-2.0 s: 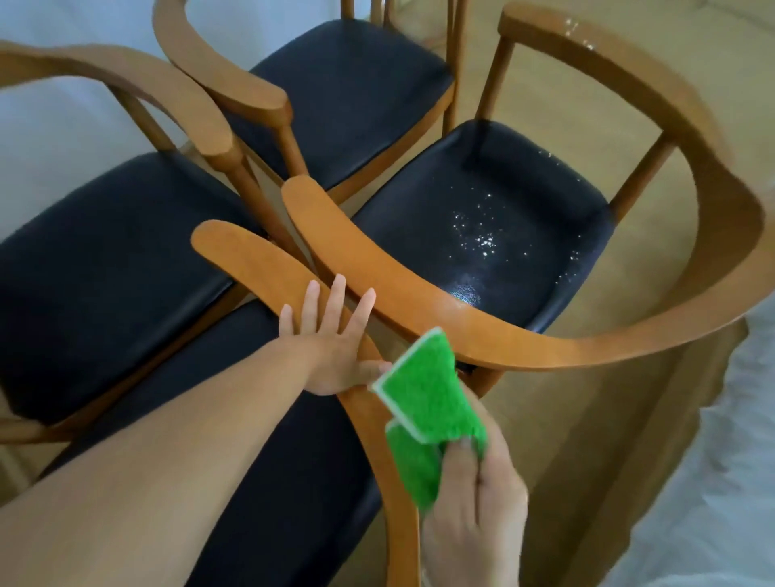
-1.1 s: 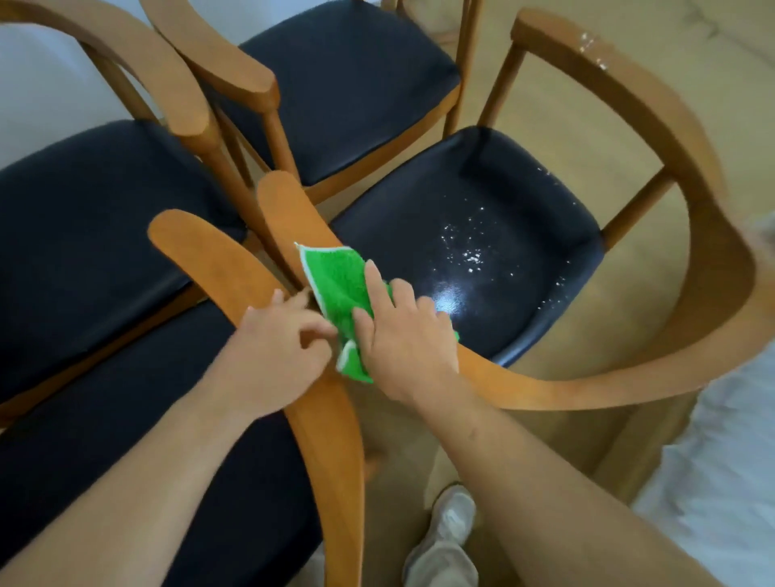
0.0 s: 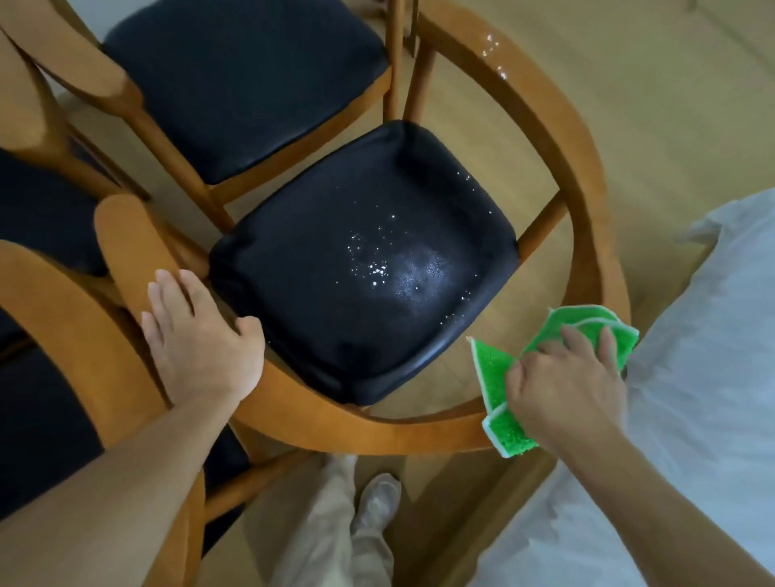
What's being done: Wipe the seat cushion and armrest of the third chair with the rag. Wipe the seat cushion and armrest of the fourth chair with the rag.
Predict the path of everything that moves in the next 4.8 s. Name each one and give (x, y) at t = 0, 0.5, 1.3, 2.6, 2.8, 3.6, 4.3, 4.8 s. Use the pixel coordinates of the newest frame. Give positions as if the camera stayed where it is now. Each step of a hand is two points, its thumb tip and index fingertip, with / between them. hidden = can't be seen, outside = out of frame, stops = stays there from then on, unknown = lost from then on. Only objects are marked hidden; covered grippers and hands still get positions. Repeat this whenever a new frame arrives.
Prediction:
green cleaning rag with white trim: (551, 369) (442, 427) (506, 405) (554, 143) (493, 81) (427, 25) (485, 62) (434, 52)
left hand: (239, 316)/(178, 271) (246, 327)/(182, 274) (407, 356)/(344, 341) (581, 206)/(538, 232) (595, 174)/(537, 183) (522, 150)/(481, 155) (513, 216)/(492, 228) (484, 212)/(477, 222)
right hand: (523, 360)/(535, 383) (444, 407)/(442, 403) (509, 392)/(506, 395) (551, 146)/(517, 138) (512, 78)/(490, 56) (436, 29)/outside (489, 90)/(485, 44) (436, 66)/(416, 45)

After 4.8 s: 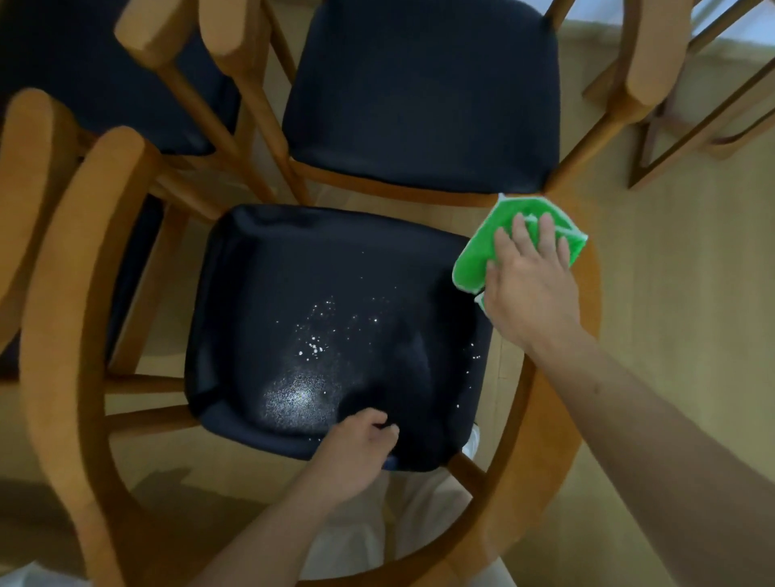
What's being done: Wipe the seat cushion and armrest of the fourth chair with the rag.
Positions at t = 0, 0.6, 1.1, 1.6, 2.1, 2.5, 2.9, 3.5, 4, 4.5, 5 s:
green cleaning rag with white trim: (511, 244) (351, 342) (318, 343) (320, 294) (341, 330) (346, 319) (357, 280) (345, 259) (330, 319) (326, 378) (270, 256)
left hand: (396, 419)/(395, 415) (319, 326)/(336, 323) (283, 314)/(311, 301) (286, 297)/(293, 291) (276, 329)/(261, 320) (253, 305)/(233, 289) (233, 300)/(193, 300) (238, 309)/(194, 303) (240, 310)/(193, 300) (224, 303)/(196, 300) (173, 308)/(179, 308)
right hand: (495, 259)/(506, 221) (375, 365)/(335, 328) (360, 362)/(327, 316) (390, 280)/(398, 273) (394, 332)/(406, 302) (303, 326)/(319, 286) (311, 281)/(335, 250) (305, 251)/(323, 222) (310, 347)/(296, 312) (291, 410)/(283, 379) (219, 248)/(233, 218)

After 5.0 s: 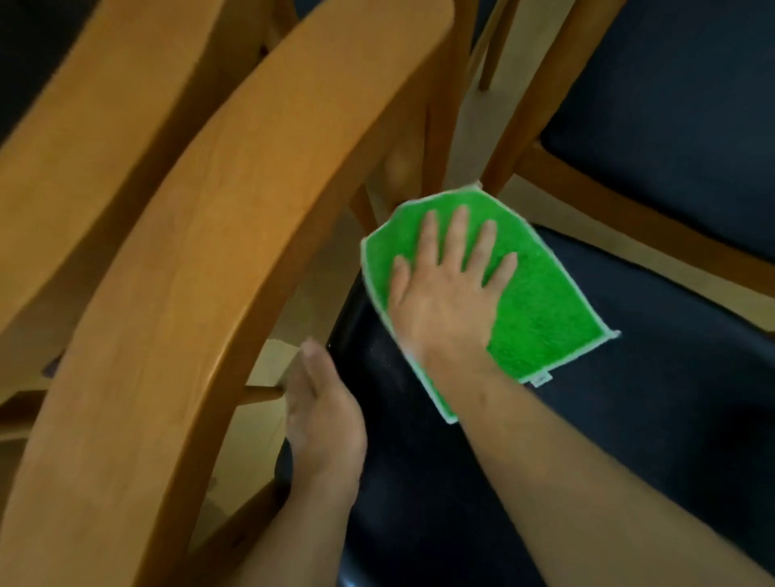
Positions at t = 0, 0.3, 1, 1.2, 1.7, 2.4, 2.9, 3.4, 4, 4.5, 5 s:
green cleaning rag with white trim: (478, 297) (416, 485) (382, 457) (419, 311) (426, 540) (467, 563) outside (439, 508) (641, 486) outside outside
left hand: (312, 342)/(308, 332) (266, 384)/(263, 371) (246, 399)/(259, 375) (247, 397)/(246, 379) (239, 394)/(245, 376) (366, 452)/(363, 411) (405, 476)/(432, 482) (387, 508)/(432, 575) (399, 462)/(474, 536) (558, 450)/(468, 370) (600, 502)/(466, 381)
right hand: (403, 258)/(434, 213) (332, 565)/(315, 507) (306, 547)/(281, 485) (354, 313)/(353, 267) outside/(348, 537) outside/(405, 550) outside outside/(366, 514) (629, 536)/(590, 473) outside outside

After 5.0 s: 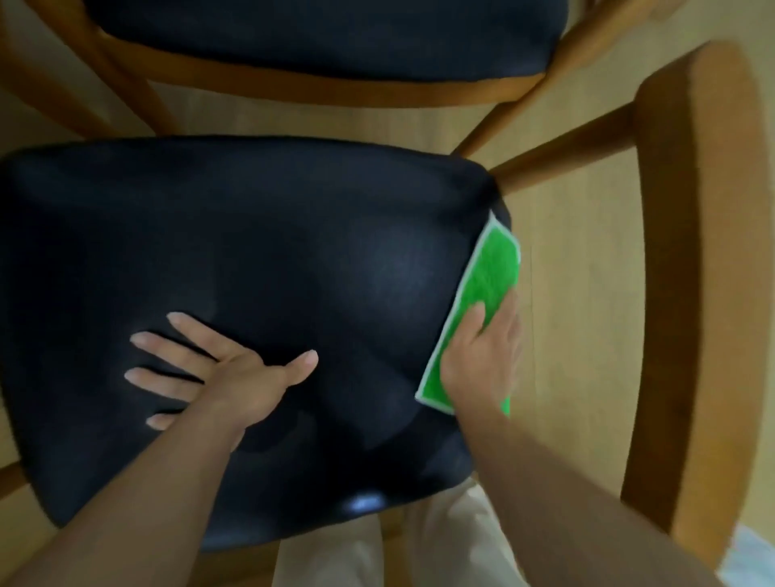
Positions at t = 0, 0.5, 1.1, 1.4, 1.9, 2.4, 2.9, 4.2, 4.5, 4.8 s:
green cleaning rag with white trim: (480, 317) (477, 274) (490, 336) (464, 268) (253, 185) (295, 176) (61, 265) (418, 198) (247, 228) (183, 388)
left hand: (327, 355)/(195, 324) (314, 360)/(247, 350) (328, 348)/(168, 318) (327, 354)/(164, 332) (320, 357)/(170, 328) (323, 359)/(175, 323) (325, 351)/(202, 320) (323, 345)/(157, 319) (204, 337)/(129, 326) (205, 337)/(150, 307)
right hand: (480, 310)/(515, 293) (470, 234)/(514, 236) (480, 313)/(515, 303) (399, 235)/(450, 226) (200, 193)/(188, 144) (203, 144)/(236, 119) (55, 330)/outside (367, 203)/(392, 151) (196, 321)/(197, 237) (226, 448)/(201, 414)

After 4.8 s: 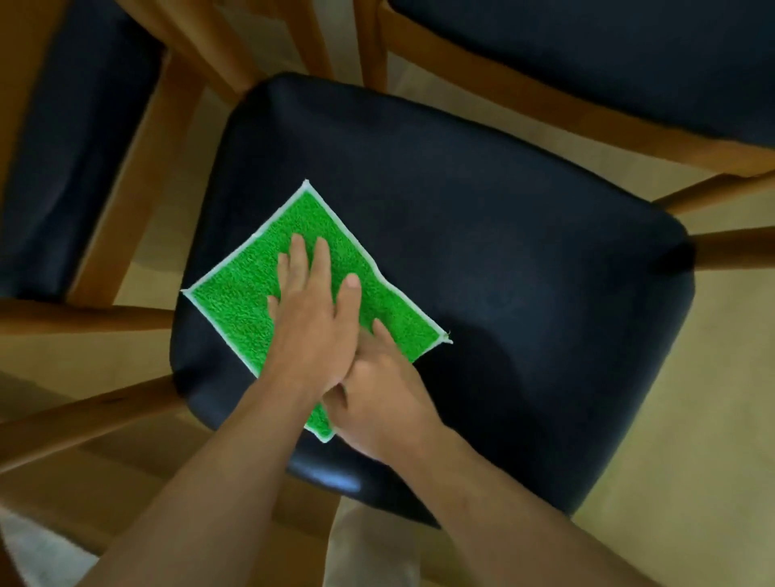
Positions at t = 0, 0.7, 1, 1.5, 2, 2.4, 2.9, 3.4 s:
green cleaning rag with white trim: (312, 305) (362, 281) (483, 405) (287, 240) (280, 237) (274, 235) (351, 420) (540, 240)
left hand: (351, 271)/(319, 227) (438, 282)/(395, 220) (522, 442)/(536, 381) (359, 222)/(304, 173) unknown
right hand: (320, 374)/(312, 335) (506, 268)/(498, 246) (518, 247)/(514, 222) (554, 256)/(560, 222) (591, 254)/(595, 216) (587, 257)/(598, 219) (563, 257)/(572, 219) (653, 266)/(663, 225)

